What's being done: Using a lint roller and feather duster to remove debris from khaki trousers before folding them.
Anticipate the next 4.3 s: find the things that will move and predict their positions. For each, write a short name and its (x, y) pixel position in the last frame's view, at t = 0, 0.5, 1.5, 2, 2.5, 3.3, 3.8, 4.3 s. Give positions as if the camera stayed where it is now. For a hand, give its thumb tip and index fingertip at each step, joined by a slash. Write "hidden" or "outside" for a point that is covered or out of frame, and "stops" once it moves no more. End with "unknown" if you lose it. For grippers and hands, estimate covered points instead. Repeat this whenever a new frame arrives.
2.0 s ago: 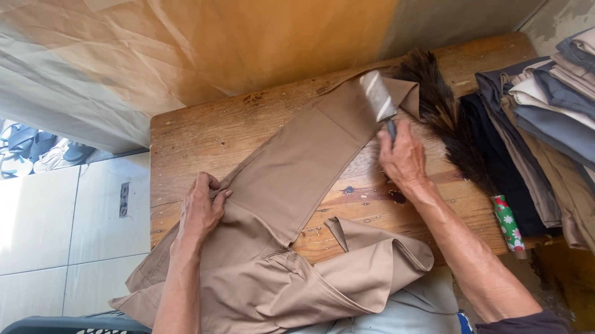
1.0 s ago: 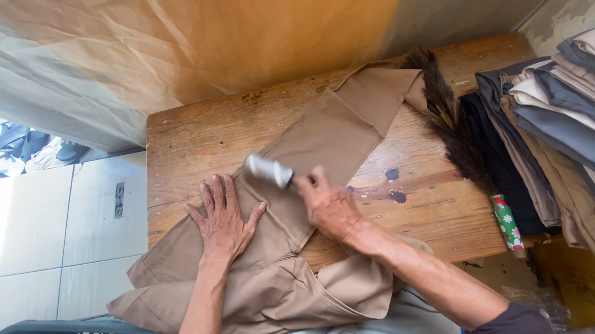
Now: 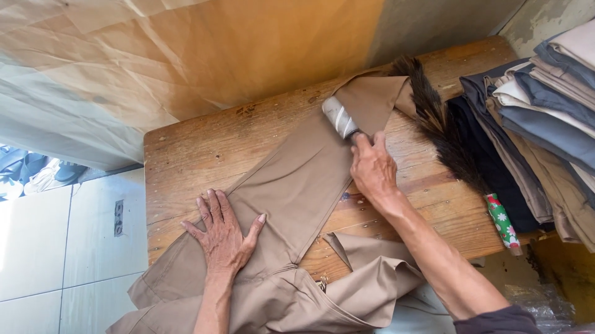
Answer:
lint roller: (341, 119) (356, 138) (359, 171) (334, 204) (296, 206) (265, 223) (267, 194) (268, 195)
left hand: (264, 219)/(218, 192) (262, 223)/(236, 190) (256, 221)/(235, 189) (257, 222)/(237, 189) (250, 220)/(231, 189) (233, 214)/(224, 191) (244, 219)/(231, 201) (291, 261)/(271, 236)
right hand: (356, 146)/(357, 142) (373, 163)/(372, 160) (382, 198)/(381, 186) (363, 226)/(362, 224) (328, 229)/(327, 227) (296, 233)/(299, 237) (294, 213)/(291, 205) (296, 211)/(293, 202)

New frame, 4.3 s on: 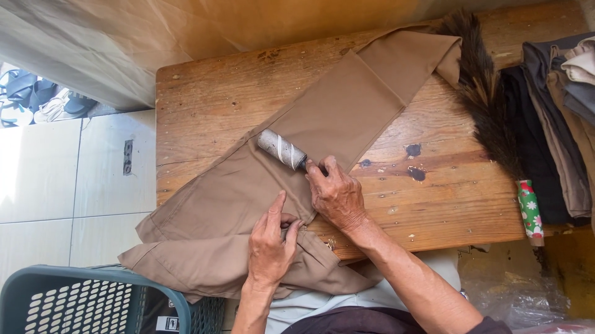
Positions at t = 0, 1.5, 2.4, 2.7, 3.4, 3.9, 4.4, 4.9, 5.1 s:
lint roller: (284, 151) (272, 153) (317, 80) (298, 125) (305, 184) (331, 199) (425, 70) (430, 22) (451, 11)
khaki trousers: (288, 186) (288, 186) (288, 186) (288, 186) (288, 186) (288, 186) (309, 174) (338, 142) (343, 136)
left hand: (299, 222)/(283, 194) (295, 227)/(269, 208) (291, 227)/(267, 210) (290, 225)/(266, 208) (289, 226)/(266, 208) (285, 179)/(265, 168) (289, 148)/(268, 124) (329, 95)/(325, 90) (338, 83)/(320, 48)
right hand: (311, 172)/(310, 163) (302, 171)/(304, 168) (341, 109)/(337, 101) (328, 149)/(328, 152) (346, 208)/(333, 194) (373, 222)/(360, 204) (400, 116)/(418, 103) (441, 70)/(447, 65) (450, 59)/(465, 50)

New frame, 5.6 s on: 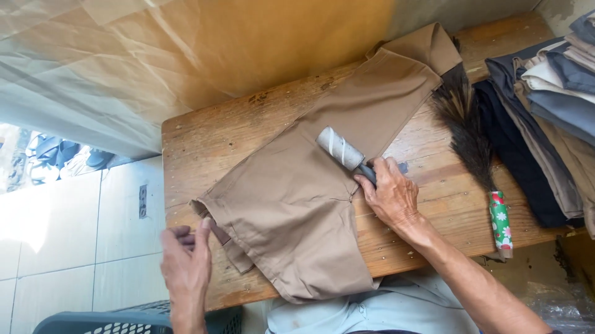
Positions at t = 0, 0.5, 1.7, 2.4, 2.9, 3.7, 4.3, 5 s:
lint roller: (343, 151) (315, 264) (336, 186) (316, 183) (278, 225) (260, 203) (268, 193) (269, 192)
khaki trousers: (316, 172) (314, 178) (315, 191) stops
left hand: (205, 220)/(189, 233) (280, 248)/(280, 243) (256, 299)/(226, 284) (290, 266)/(266, 250) (287, 265)/(263, 251) (247, 269)/(231, 259) (241, 272)/(245, 270) (243, 257)/(232, 256)
right hand: (356, 177)/(373, 168) (306, 326)/(331, 284) (366, 212)/(369, 205) (347, 192)/(358, 191) (319, 229)/(310, 225) (296, 224)/(290, 225) (295, 216)/(292, 209) (294, 218)/(291, 208)

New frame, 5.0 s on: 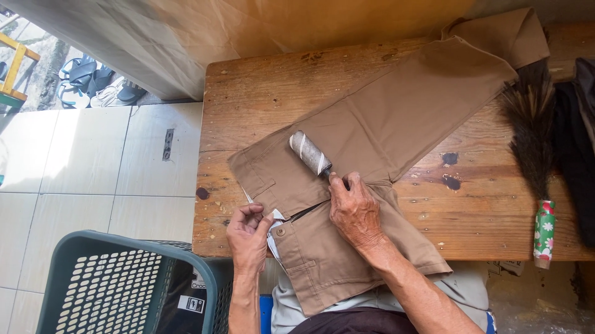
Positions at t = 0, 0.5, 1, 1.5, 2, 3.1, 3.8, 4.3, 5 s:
lint roller: (311, 155) (302, 161) (264, 180) (295, 131) (316, 118) (283, 202) (343, 171) (356, 202) (335, 193)
left hand: (271, 214)/(260, 210) (274, 223)/(264, 211) (266, 218)/(253, 213) (265, 218)/(258, 213) (262, 216)/(263, 206) (265, 218)/(257, 207) (273, 215)/(261, 206) (259, 169)/(229, 152) (246, 151)/(245, 150)
right hand: (332, 186)/(330, 176) (319, 197)/(318, 186) (284, 208)/(286, 210) (308, 163)/(311, 160) (331, 152)/(331, 145) (310, 234)/(306, 224) (355, 206)/(357, 206) (377, 237)/(378, 235) (350, 232)/(351, 225)

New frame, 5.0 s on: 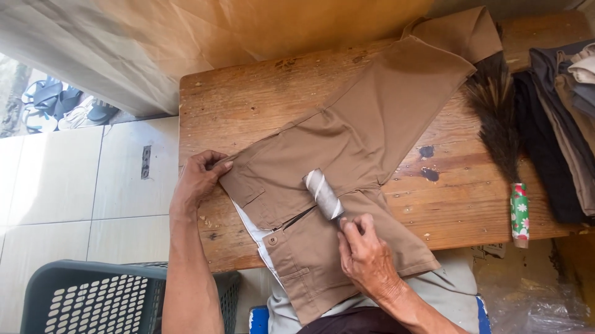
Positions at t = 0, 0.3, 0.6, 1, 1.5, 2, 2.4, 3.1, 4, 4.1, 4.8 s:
lint roller: (324, 196) (309, 191) (276, 193) (265, 219) (240, 164) (256, 233) (293, 199) (410, 114) (398, 86) (417, 150) (397, 255)
khaki trousers: (346, 172) (342, 172) (339, 168) (339, 168) (339, 168) (339, 168) (345, 171) (350, 173) (335, 132) (335, 132) (330, 137)
left hand: (231, 162)/(230, 161) (221, 163)/(225, 156) (221, 162)/(222, 153) (221, 162)/(223, 155) (172, 136)/(218, 151) (229, 168)/(222, 155) (223, 164)/(227, 157) (234, 157)/(228, 157) (237, 138)/(203, 129) (255, 175)/(213, 170) (277, 206)/(241, 192)
right hand: (342, 233)/(343, 226) (332, 223)/(332, 215) (309, 220)/(309, 214) (303, 200)/(295, 204) (272, 164)/(269, 166) (288, 210)/(276, 216) (334, 229)/(319, 218) (394, 155)/(417, 153) (393, 125)/(406, 131) (405, 188)/(421, 196) (382, 271)/(388, 266)

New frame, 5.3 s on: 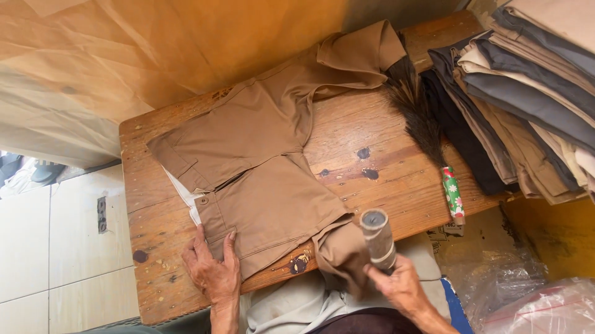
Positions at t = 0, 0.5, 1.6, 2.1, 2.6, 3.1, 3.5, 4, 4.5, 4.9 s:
lint roller: (379, 241) (409, 86) (307, 173) (285, 175) (250, 193) (231, 203) (210, 236) (245, 218) (229, 281) (251, 255)
khaki trousers: (277, 153) (292, 147) (297, 143) stops
left hand: (232, 233)/(199, 226) (232, 233)/(202, 230) (221, 236)/(206, 238) (218, 236)/(208, 236) (212, 238)/(210, 238) (210, 240)/(208, 238) (201, 248)/(204, 239) (204, 214)/(211, 206) (210, 219)/(211, 204) (211, 220)/(212, 205)
right hand: (366, 270)/(370, 273) (450, 58)/(460, 75) (326, 207)/(326, 200) (304, 206)/(303, 201) (280, 218)/(272, 207) (263, 222)/(257, 215) (245, 246)/(244, 245) (273, 238)/(272, 235) (265, 291)/(265, 287) (279, 281)/(279, 276)

